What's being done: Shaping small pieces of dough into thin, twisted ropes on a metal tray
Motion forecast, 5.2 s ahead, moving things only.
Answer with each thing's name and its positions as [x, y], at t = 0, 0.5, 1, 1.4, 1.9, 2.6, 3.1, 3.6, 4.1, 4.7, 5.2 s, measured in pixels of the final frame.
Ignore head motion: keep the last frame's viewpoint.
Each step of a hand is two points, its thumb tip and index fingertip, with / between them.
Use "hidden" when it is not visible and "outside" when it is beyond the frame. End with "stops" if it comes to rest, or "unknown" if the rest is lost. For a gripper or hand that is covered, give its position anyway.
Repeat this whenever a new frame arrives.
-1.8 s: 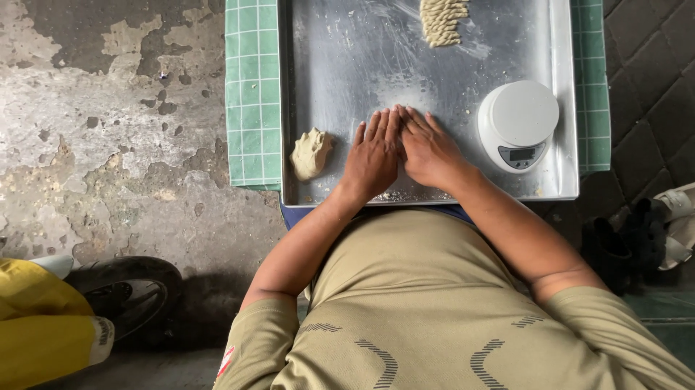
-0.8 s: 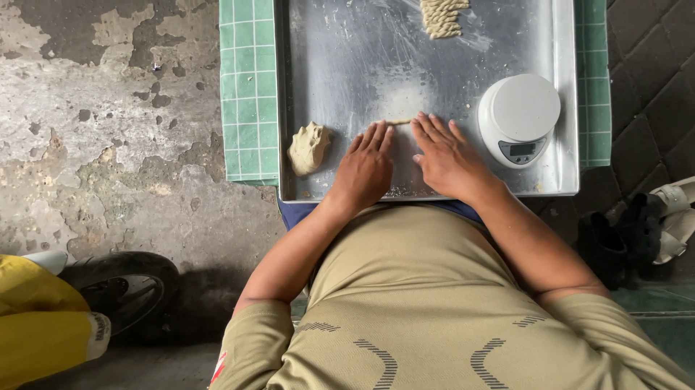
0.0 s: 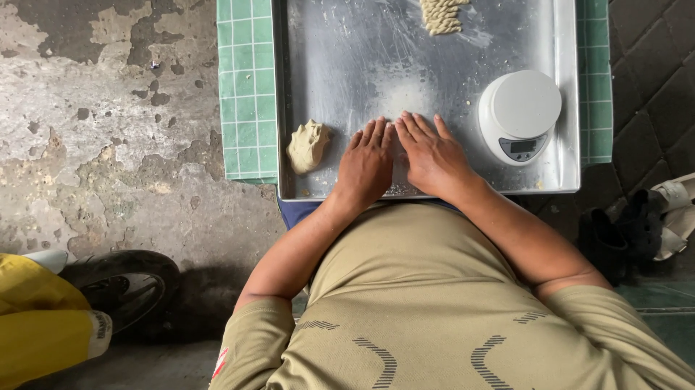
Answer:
left hand: [389, 159]/[390, 126] [391, 169]/[391, 135] [388, 165]/[389, 135] [396, 168]/[393, 137] [399, 179]/[393, 147] [378, 175]/[365, 139] [395, 174]/[385, 144] [392, 175]/[389, 144] [390, 164]/[382, 130] [391, 165]/[390, 134] [390, 157]/[389, 125]
right hand: [403, 156]/[399, 122] [405, 161]/[401, 131] [400, 163]/[396, 134] [399, 164]/[397, 133] [402, 170]/[399, 141] [428, 160]/[429, 130] [403, 172]/[400, 142] [404, 171]/[399, 142] [402, 158]/[403, 125] [405, 160]/[399, 129] [400, 154]/[392, 123]

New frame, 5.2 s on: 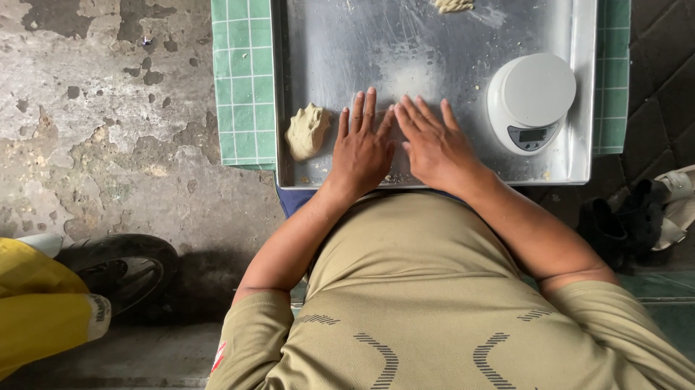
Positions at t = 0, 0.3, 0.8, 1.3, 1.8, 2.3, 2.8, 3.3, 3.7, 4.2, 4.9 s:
thin dough rope: [393, 115] [392, 112] [389, 109] [408, 109] [407, 108] [401, 109] [403, 107] [405, 112] [407, 111] [402, 106] [400, 110]
left hand: [393, 144]/[392, 109] [389, 136]/[393, 101] [390, 139]/[396, 106] [391, 144]/[387, 104] [390, 142]/[385, 103] [379, 140]/[370, 101] [382, 133]/[380, 98] [390, 141]/[389, 111] [390, 142]/[389, 109] [388, 134]/[387, 100] [388, 141]/[389, 109]
right hand: [403, 140]/[395, 108] [406, 137]/[398, 100] [408, 146]/[401, 107] [419, 144]/[434, 109] [437, 112]/[426, 100] [425, 106]/[423, 105] [440, 98]/[422, 85] [419, 133]/[421, 103] [415, 138]/[423, 103] [423, 123]/[411, 89] [406, 147]/[411, 108]

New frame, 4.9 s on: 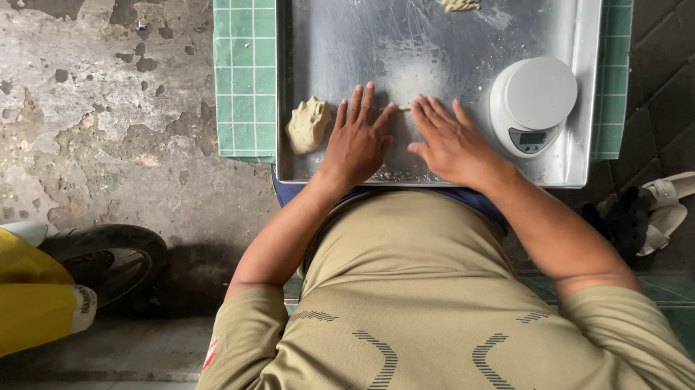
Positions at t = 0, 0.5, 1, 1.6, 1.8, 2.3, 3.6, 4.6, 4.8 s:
thin dough rope: [404, 107] [405, 97] [404, 105] [402, 116] [408, 115] [405, 119] [408, 114] [408, 136] [408, 134]
left hand: [390, 138]/[393, 106] [385, 124]/[376, 84] [394, 138]/[397, 105] [389, 149]/[385, 116] [391, 142]/[389, 105] [397, 151]/[393, 113] [393, 139]/[383, 105] [386, 132]/[385, 131] [397, 123]/[401, 121]
right hand: [408, 145]/[414, 106] [437, 98]/[449, 51] [408, 138]/[404, 103] [425, 145]/[418, 110] [429, 134]/[431, 100] [412, 149]/[415, 114] [425, 126]/[429, 95] [431, 134]/[432, 133] [422, 123]/[419, 125]

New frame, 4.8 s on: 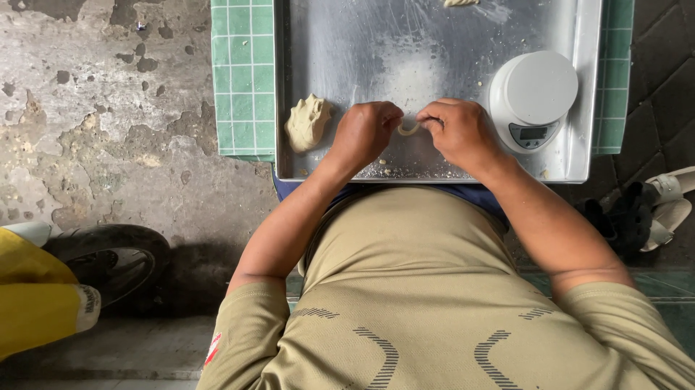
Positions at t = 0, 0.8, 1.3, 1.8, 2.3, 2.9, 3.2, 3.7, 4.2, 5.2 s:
thin dough rope: [407, 131] [408, 130] [411, 117] [420, 131] [425, 130] [421, 125] [420, 129] [420, 132] [417, 140] [415, 151]
left hand: [396, 121]/[400, 118] [404, 120]/[405, 85] [399, 122]/[404, 115] [411, 130]/[414, 119] [417, 131]/[421, 126] [410, 123]/[413, 120] [405, 127]/[410, 128] [405, 135]/[408, 134] [404, 138]/[405, 140] [402, 155]/[403, 153]
right hand: [421, 120]/[418, 122] [410, 120]/[408, 117] [419, 112]/[419, 111] [432, 127]/[430, 127] [435, 129]/[435, 127] [434, 121]/[431, 122] [433, 122]/[428, 124] [430, 126]/[427, 126] [427, 138]/[425, 135] [426, 149]/[424, 146]

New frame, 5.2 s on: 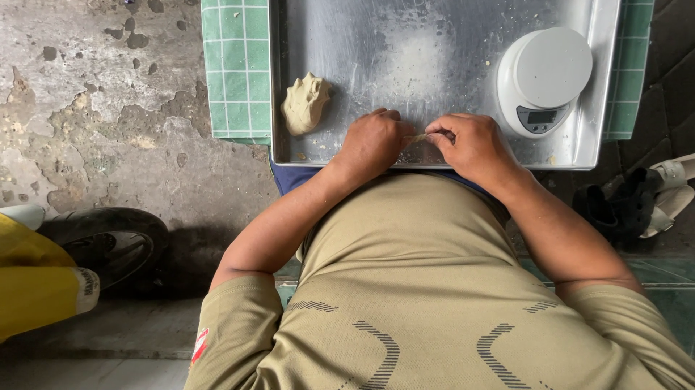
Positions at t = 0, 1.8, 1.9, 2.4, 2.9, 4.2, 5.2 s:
thin dough rope: [419, 138] hidden outside stops
large lump of dough: [305, 104] [305, 104] [305, 104] [305, 104] [326, 110] [341, 101] [327, 99]
right hand: [431, 135]/[429, 132] outside/[505, 0] outside [482, 24]/[466, 11] [417, 164]/[411, 152] [410, 163]/[406, 149] [412, 162]/[407, 148]

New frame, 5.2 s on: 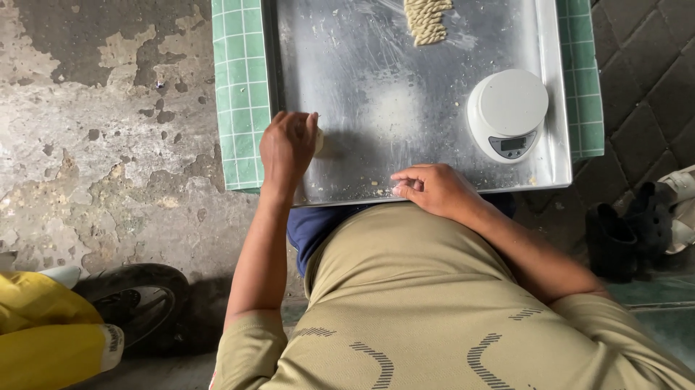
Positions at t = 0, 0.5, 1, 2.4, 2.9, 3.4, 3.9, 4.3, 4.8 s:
large lump of dough: [317, 141] [325, 138] hidden [339, 156] [352, 162] [382, 144] [369, 154] [393, 133] [388, 114]
left hand: [315, 119]/[311, 118] [331, 137]/[326, 139] [334, 125]/[324, 117] [290, 139]/[332, 113] [281, 148]/[343, 116] [400, 136]/[396, 108] [337, 93]/[364, 96] [320, 121]/[355, 87] [389, 125]/[386, 86]
right hand: [401, 189]/[395, 177] [399, 188]/[394, 177] [399, 188]/[394, 178] [316, 196]/[316, 134] [322, 163]/[345, 167] [413, 86]/[372, 91] [354, 157]/[342, 105] [366, 114]/[372, 132] [404, 93]/[399, 86]

